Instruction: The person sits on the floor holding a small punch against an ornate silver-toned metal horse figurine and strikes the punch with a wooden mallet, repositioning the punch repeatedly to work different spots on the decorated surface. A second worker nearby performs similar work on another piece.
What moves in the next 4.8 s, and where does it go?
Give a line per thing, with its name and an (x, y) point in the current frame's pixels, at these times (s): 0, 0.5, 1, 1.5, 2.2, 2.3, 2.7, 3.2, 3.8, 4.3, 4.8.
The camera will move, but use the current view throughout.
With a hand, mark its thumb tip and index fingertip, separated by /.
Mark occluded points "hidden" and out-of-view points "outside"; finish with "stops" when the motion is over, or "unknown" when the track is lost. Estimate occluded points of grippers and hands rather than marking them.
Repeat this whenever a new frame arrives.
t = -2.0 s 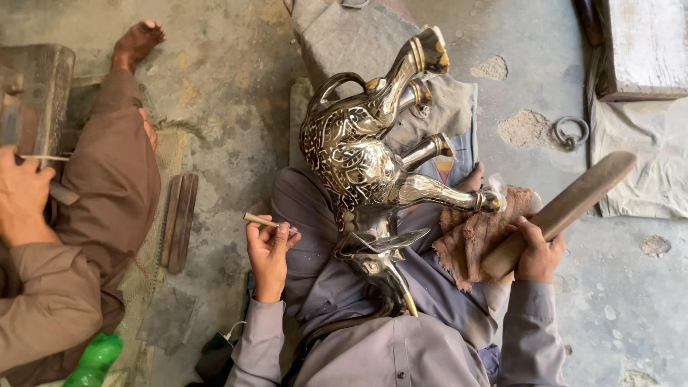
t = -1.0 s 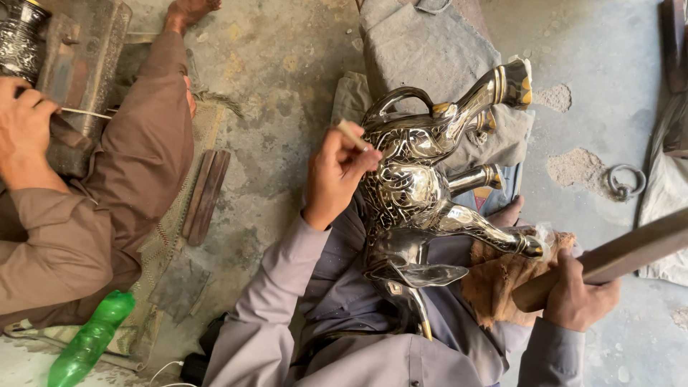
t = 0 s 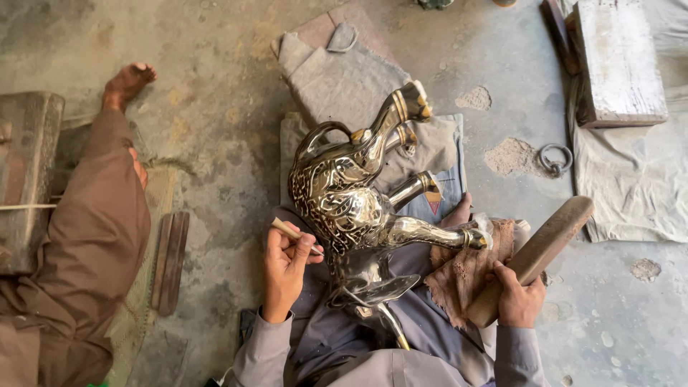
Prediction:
small metal punch: (295, 235) (345, 145) (352, 136) (348, 135) (356, 144) (356, 140) (359, 142) (360, 146) (361, 150) (362, 156) (363, 163)
flat wooden mallet: (532, 259) (526, 262) (514, 162) (420, 108) (463, 123) (429, 114) (430, 106) (457, 123) (439, 108) (449, 137) (453, 147)
left hand: (308, 237)/(301, 230) (359, 154)/(349, 127) (368, 139)/(356, 126) (366, 140)/(352, 143) (370, 145)/(359, 139) (370, 145)/(360, 138) (372, 148)/(362, 136) (373, 152)/(364, 144) (373, 156)/(366, 141) (374, 163)/(367, 152) (375, 168)/(367, 152)
right hand: (499, 260)/(506, 259) (494, 263)/(499, 263) (503, 191)/(525, 172) (454, 116)/(452, 97) (467, 116)/(463, 109) (468, 123)/(462, 112) (470, 129)/(467, 110) (474, 120)/(470, 109) (461, 137)/(460, 113) (466, 135)/(462, 126) (467, 154)/(459, 131)

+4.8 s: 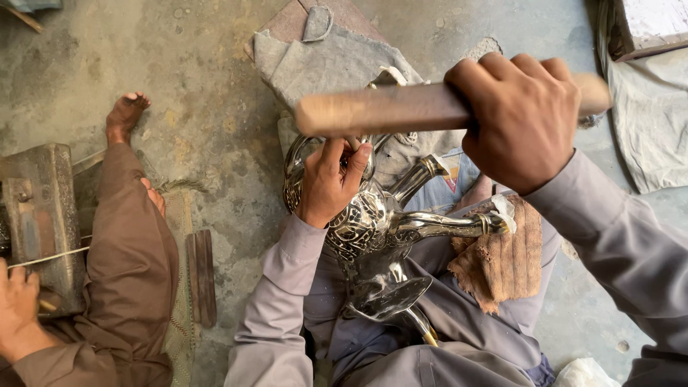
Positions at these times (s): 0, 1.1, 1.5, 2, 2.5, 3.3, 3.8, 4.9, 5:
small metal punch: (353, 143) (356, 153) (357, 153) hidden hidden (361, 167) hidden (355, 164) (355, 164)
flat wooden mallet: (454, 105) (460, 116) (445, 109) (458, 135) (444, 143) (445, 141) (440, 146) (431, 138) (435, 137)
left hand: (367, 146)/(356, 130) (368, 155)/(358, 139) (370, 161)/(362, 150) (370, 165)/(365, 157) (370, 167)/(363, 158) (372, 175)/(366, 160) (370, 176)/(365, 158) (366, 175)/(364, 160) (364, 174)/(364, 156)
right hand: (473, 110)/(458, 85) (474, 127)/(467, 95) (468, 121)/(468, 105) (467, 134)/(463, 112) (468, 148)/(457, 120) (464, 149)/(463, 130) (463, 156)/(462, 126) (447, 144)/(453, 132) (458, 149)/(457, 126)

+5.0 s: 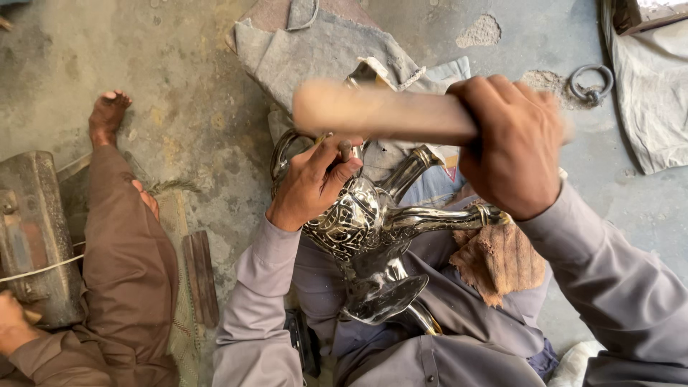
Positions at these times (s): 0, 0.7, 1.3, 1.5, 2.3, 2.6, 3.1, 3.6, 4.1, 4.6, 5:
small metal punch: (346, 152) (346, 153) (345, 161) (278, 168) (290, 126) (314, 108) (311, 93) (313, 88) stops
flat wooden mallet: (432, 117) (420, 122) (448, 147) (457, 162) (450, 118) (446, 82) (487, 10) outside outside outside outside
left hand: (357, 162)/(356, 142) (358, 165)/(354, 145) (350, 167)/(346, 157) (297, 166)/(283, 149) (307, 128)/(293, 113) (334, 118)/(313, 98) (336, 106)/(313, 100) (337, 102)/(312, 97) (338, 101)/(312, 90) stops
right hand: (459, 129)/(457, 104) (444, 137)/(450, 113) (477, 157)/(469, 133) (471, 172)/(471, 148) (472, 134)/(469, 112) (464, 123)/(468, 58) (463, 18)/outside unknown

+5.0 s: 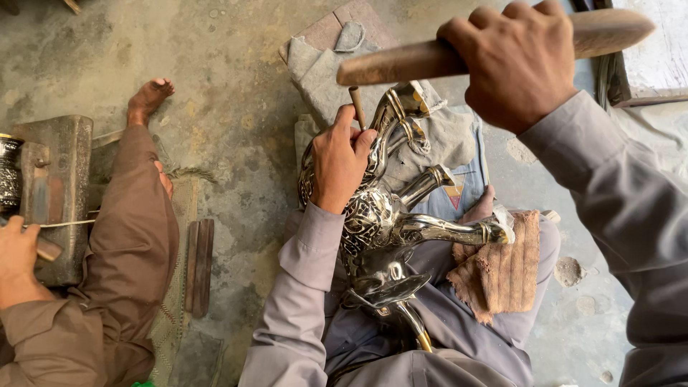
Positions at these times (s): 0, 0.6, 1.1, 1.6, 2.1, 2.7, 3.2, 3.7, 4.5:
small metal punch: (359, 111) (362, 113) (364, 116) (365, 117) (366, 121) (367, 130) (367, 136) (353, 146) (355, 145)
flat wooden mallet: (495, 49) (458, 35) (471, 49) (473, 58) (486, 86) (508, 104) (493, 122) (483, 96) (442, 92)
left hand: (375, 130)/(357, 115) (376, 133)/(360, 116) (377, 135)/(362, 119) (378, 138)/(363, 122) (377, 140)/(364, 126) (378, 146)/(365, 133) (377, 151)/(366, 138) (369, 153)/(356, 147) (372, 158)/(359, 149)
right hand: (482, 61)/(455, 26) (487, 64)/(457, 20) (498, 71)/(471, 33) (493, 84)/(472, 46) (498, 101)/(477, 64) (494, 103)/(477, 77) (492, 120)/(475, 96) (465, 97)/(450, 78) (475, 102)/(454, 80)

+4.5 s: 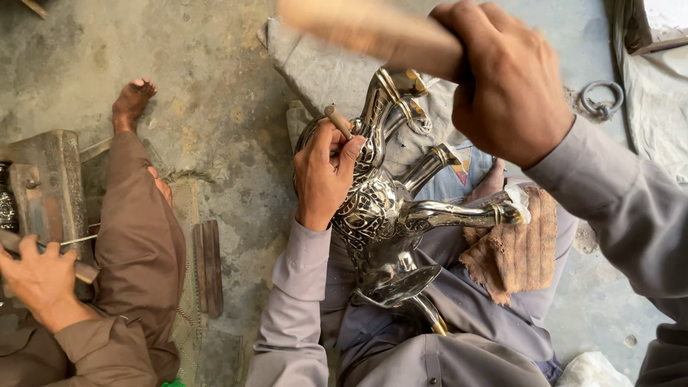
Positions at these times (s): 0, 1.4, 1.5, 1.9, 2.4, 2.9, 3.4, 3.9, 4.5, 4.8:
small metal punch: (342, 125) (348, 131) (350, 134) (290, 177) (281, 259) (295, 243) (270, 258) (249, 249) (288, 188) (306, 193)
flat wooden mallet: (430, 52) (440, 67) (498, 73) (535, 129) (580, 220) (576, 212) (579, 208) (579, 208) (579, 221) (572, 160)
left hand: (362, 136)/(347, 128) (365, 141)/(353, 129) (365, 141)/(353, 128) (315, 184)/(300, 173) (299, 262)/(288, 255) (314, 245)/(303, 240) (285, 253)/(263, 244) (270, 245)/(239, 235) (309, 191)/(279, 173) (317, 194)/(302, 181)
right hand: (470, 60)/(443, 35) (485, 76)/(459, 55) (487, 73)/(462, 58) (543, 157)/(552, 134) (543, 224)/(559, 220) (539, 214)/(557, 208) (540, 211)/(558, 207) (541, 212)/(556, 212) (541, 231)/(566, 226) (525, 203)/(564, 170)

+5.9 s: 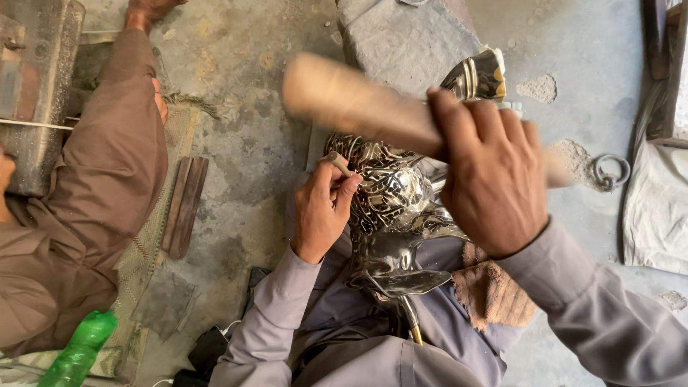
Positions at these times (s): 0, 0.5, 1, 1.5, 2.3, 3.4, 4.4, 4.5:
small metal punch: (343, 167) (343, 169) (345, 175) (361, 173) (309, 211) (320, 207) (454, 73) (453, 74)
flat wooden mallet: (425, 128) (417, 136) (492, 182) (488, 160) (587, 250) (571, 260) (627, 204) (609, 174)
left hand: (359, 176)/(347, 171) (358, 177)/(346, 172) (359, 178)/(347, 179) (369, 184)/(363, 171) (312, 215)/(314, 206) (316, 205)/(324, 198) (454, 95)/(462, 53) (452, 95)/(460, 54)
right hand: (453, 140)/(430, 96) (465, 138)/(445, 100) (460, 166)/(445, 122) (501, 156)/(475, 112) (543, 263)/(560, 261) (539, 262)/(546, 262) (569, 234)/(599, 226) (587, 202)/(625, 184)

